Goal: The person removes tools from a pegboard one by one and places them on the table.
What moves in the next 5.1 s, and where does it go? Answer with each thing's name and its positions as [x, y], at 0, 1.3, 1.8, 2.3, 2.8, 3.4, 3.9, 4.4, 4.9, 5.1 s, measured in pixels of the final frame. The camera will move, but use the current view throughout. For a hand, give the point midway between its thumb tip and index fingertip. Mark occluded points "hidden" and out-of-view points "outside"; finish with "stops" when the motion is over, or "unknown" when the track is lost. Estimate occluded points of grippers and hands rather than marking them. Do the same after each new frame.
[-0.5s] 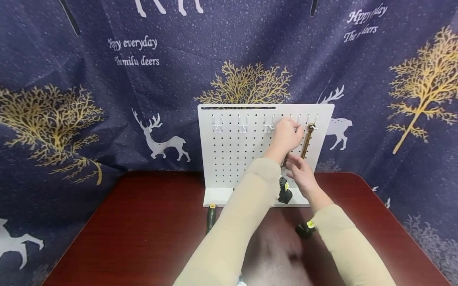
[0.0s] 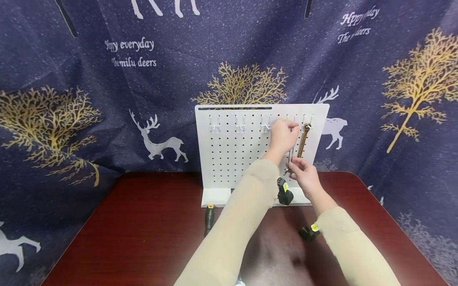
small silver combination wrench: [291, 152] [291, 159] [287, 168] [278, 180] [268, 200] [257, 215] [251, 221] [249, 228] [248, 235] [248, 236]
left hand: [298, 126] [296, 132] [292, 143] [283, 154] [273, 174] [260, 187] [251, 192] [247, 198] [245, 205] [244, 206]
right hand: [290, 162] [290, 170] [285, 179] [276, 191] [267, 208] [257, 220] [252, 227] [250, 216] [249, 209] [249, 210]

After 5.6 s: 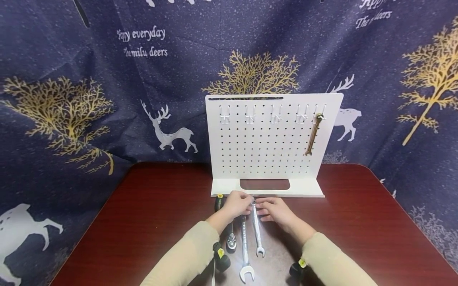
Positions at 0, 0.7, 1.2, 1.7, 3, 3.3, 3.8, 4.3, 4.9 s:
gold combination wrench: [313, 135] [313, 135] [313, 135] [313, 135] [313, 135] hidden hidden hidden [315, 145]
left hand: [252, 199] [255, 202] [256, 197] [265, 183] [323, 129] [327, 122] stops
right hand: [258, 204] [258, 207] [262, 204] [277, 193] [312, 154] [313, 149] stops

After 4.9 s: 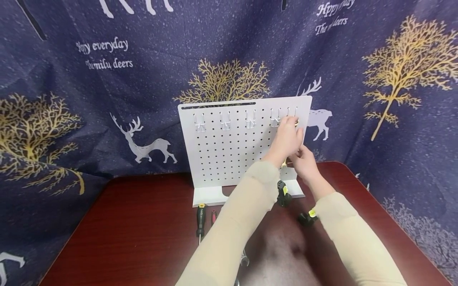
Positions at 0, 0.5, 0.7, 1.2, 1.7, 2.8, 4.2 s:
gold combination wrench: [290, 147] [293, 145] [293, 146] [286, 156] [275, 173] [256, 207] [251, 232]
left hand: [300, 122] [298, 121] [297, 120] [289, 129] [276, 148] [251, 181] [245, 206]
right hand: [288, 148] [290, 152] [290, 153] [283, 164] [273, 181] [255, 213] [249, 228]

